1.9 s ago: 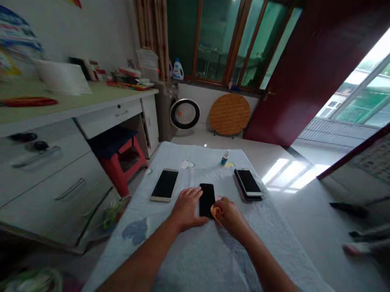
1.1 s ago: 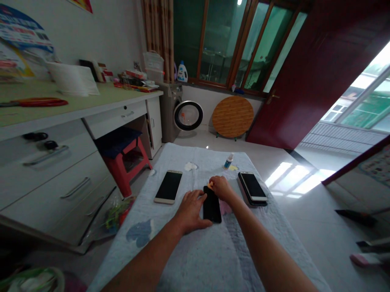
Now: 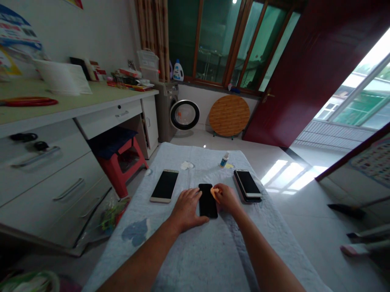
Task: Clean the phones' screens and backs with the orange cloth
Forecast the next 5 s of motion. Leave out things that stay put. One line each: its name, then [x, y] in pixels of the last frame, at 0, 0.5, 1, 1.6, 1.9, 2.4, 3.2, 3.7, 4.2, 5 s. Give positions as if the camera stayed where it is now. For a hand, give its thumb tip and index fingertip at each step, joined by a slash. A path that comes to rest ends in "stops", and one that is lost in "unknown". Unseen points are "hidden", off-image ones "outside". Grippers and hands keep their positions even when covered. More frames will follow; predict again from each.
small orange cloth: [214, 192] [218, 218] [212, 186] [197, 184] [197, 187] [200, 211] [202, 184] [203, 197] [205, 214] [202, 182]
black-fronted iPhone with silver back: [208, 200] [208, 201] [208, 200] [208, 204] [208, 202] [207, 192] [208, 202] [207, 207] [207, 195] [208, 202]
left hand: [207, 221]/[203, 194] [207, 220]/[204, 193] [207, 221]/[205, 195] [208, 220]/[206, 197] [206, 218]/[200, 185] [203, 213]/[197, 182] [206, 219]/[206, 194] [206, 217]/[198, 183] [206, 216]/[204, 194] [207, 219]/[206, 193]
right hand: [217, 192]/[213, 190] [222, 221]/[216, 218] [216, 186]/[211, 184] [198, 185]/[195, 185] [196, 186]/[195, 187] [202, 209]/[197, 212] [202, 183]/[200, 183] [197, 194]/[197, 196] [205, 212]/[202, 216] [202, 180]/[202, 182]

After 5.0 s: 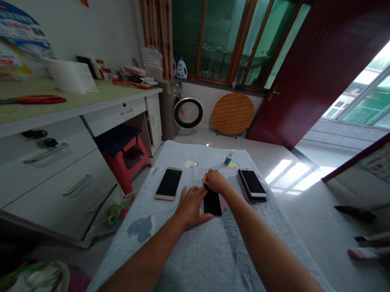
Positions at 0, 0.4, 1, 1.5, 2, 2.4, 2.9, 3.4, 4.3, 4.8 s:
small orange cloth: [205, 181] [217, 184] [221, 211] [219, 212] [206, 213] [213, 218] [212, 217] [215, 213] [209, 201] [202, 204]
black-fronted iPhone with silver back: [212, 200] [213, 198] [211, 198] [211, 198] [211, 194] [211, 197] [211, 197] [211, 196] [210, 194] [210, 189]
left hand: [210, 217]/[210, 191] [212, 218]/[210, 192] [213, 217]/[209, 192] [204, 203]/[208, 192] [205, 202]/[208, 192] [206, 203]/[208, 192] [206, 204]/[209, 192] [207, 211]/[208, 192] [207, 216]/[205, 184] [207, 218]/[207, 194]
right hand: [206, 178]/[206, 180] [219, 182]/[218, 185] [223, 206]/[221, 206] [221, 210]/[216, 211] [207, 209]/[205, 213] [215, 214]/[213, 215] [215, 215]/[212, 213] [216, 211]/[213, 215] [211, 199]/[206, 201] [204, 208]/[204, 209]

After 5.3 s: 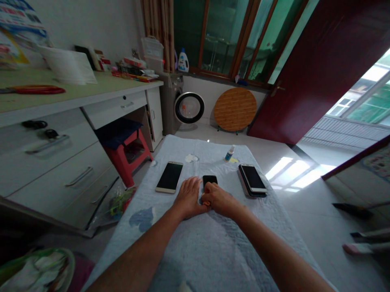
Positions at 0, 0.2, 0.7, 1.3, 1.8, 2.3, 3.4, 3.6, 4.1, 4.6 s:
small orange cloth: [206, 204] [206, 200] [204, 177] [215, 174] [219, 191] [218, 210] [224, 202] [220, 197] [220, 195] [214, 196]
black-fronted iPhone with silver back: [210, 182] [210, 182] [213, 193] [213, 192] stops
left hand: [208, 207]/[202, 181] [208, 207]/[200, 178] [208, 208]/[203, 183] [209, 208]/[211, 187] [210, 208]/[211, 187] [208, 199]/[211, 189] [206, 199]/[211, 189] [206, 198]/[210, 184] [214, 215]/[211, 190] [213, 210]/[210, 190]
right hand: [206, 203]/[206, 206] [205, 199]/[206, 202] [203, 176]/[203, 179] [214, 174]/[213, 176] [223, 188]/[220, 190] [223, 210]/[218, 208] [228, 200]/[223, 200] [224, 194]/[220, 194] [223, 191]/[220, 193] [219, 197]/[214, 196]

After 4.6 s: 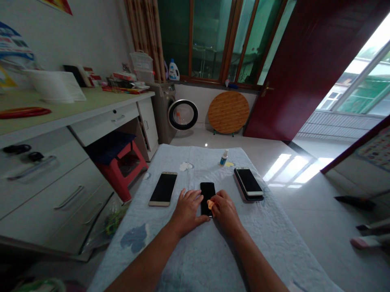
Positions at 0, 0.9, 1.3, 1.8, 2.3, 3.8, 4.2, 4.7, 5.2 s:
small orange cloth: [210, 204] [202, 197] [210, 218] [209, 185] [215, 200] [219, 205] [214, 206] [214, 201] [207, 201]
black-fronted iPhone with silver back: [208, 198] [208, 202] [209, 198] [209, 200] [209, 200] [206, 197] [198, 194] [204, 198] [203, 200]
left hand: [210, 220]/[206, 198] [206, 217]/[202, 188] [207, 219]/[206, 198] [207, 219]/[207, 197] [209, 218]/[207, 197] [212, 220]/[207, 194] [198, 203]/[197, 182] [209, 219]/[202, 188] [208, 222]/[202, 195]
right hand: [215, 206]/[209, 204] [205, 193]/[201, 197] [212, 214]/[208, 220] [212, 182]/[208, 182] [220, 196]/[215, 196] [217, 202]/[218, 199] [212, 201]/[212, 200] [215, 199]/[212, 200] [211, 203]/[207, 206]

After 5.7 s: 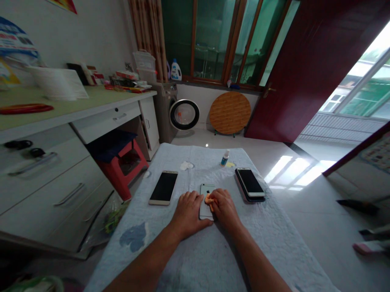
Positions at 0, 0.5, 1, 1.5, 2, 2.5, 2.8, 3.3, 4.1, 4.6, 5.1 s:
small orange cloth: [209, 200] [209, 199] [207, 212] [212, 196] [200, 213] [215, 215] [203, 221] [213, 221] [211, 222] [220, 209] [218, 191]
left hand: [211, 224]/[206, 201] [209, 222]/[208, 198] [209, 223]/[206, 198] [208, 223]/[206, 198] [206, 221]/[206, 200] [203, 216]/[205, 197] [201, 206]/[206, 197] [204, 210]/[205, 197] [204, 210]/[205, 197] [207, 224]/[206, 197] [207, 224]/[206, 198]
right hand: [211, 200]/[208, 202] [211, 206]/[207, 205] [213, 213]/[209, 218] [215, 198]/[211, 197] [205, 214]/[199, 218] [219, 218]/[214, 221] [204, 221]/[200, 223] [215, 221]/[211, 222] [212, 220]/[210, 222] [224, 212]/[219, 212] [220, 191]/[217, 195]

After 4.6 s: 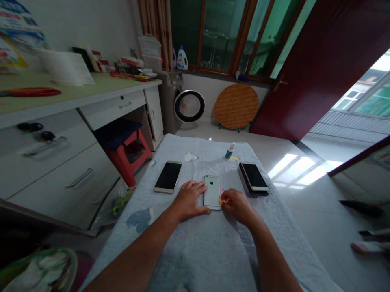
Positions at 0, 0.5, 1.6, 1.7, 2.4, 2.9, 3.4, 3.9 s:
small orange cloth: [222, 200] [221, 183] [223, 199] [220, 192] [212, 172] [209, 173] [209, 173] [215, 173]
right hand: [226, 204]/[221, 203] [223, 183]/[220, 187] [223, 200]/[225, 207] [222, 191]/[222, 198] [212, 171]/[211, 174] [211, 172]/[208, 174] [210, 172]/[208, 175] [215, 172]/[212, 174]

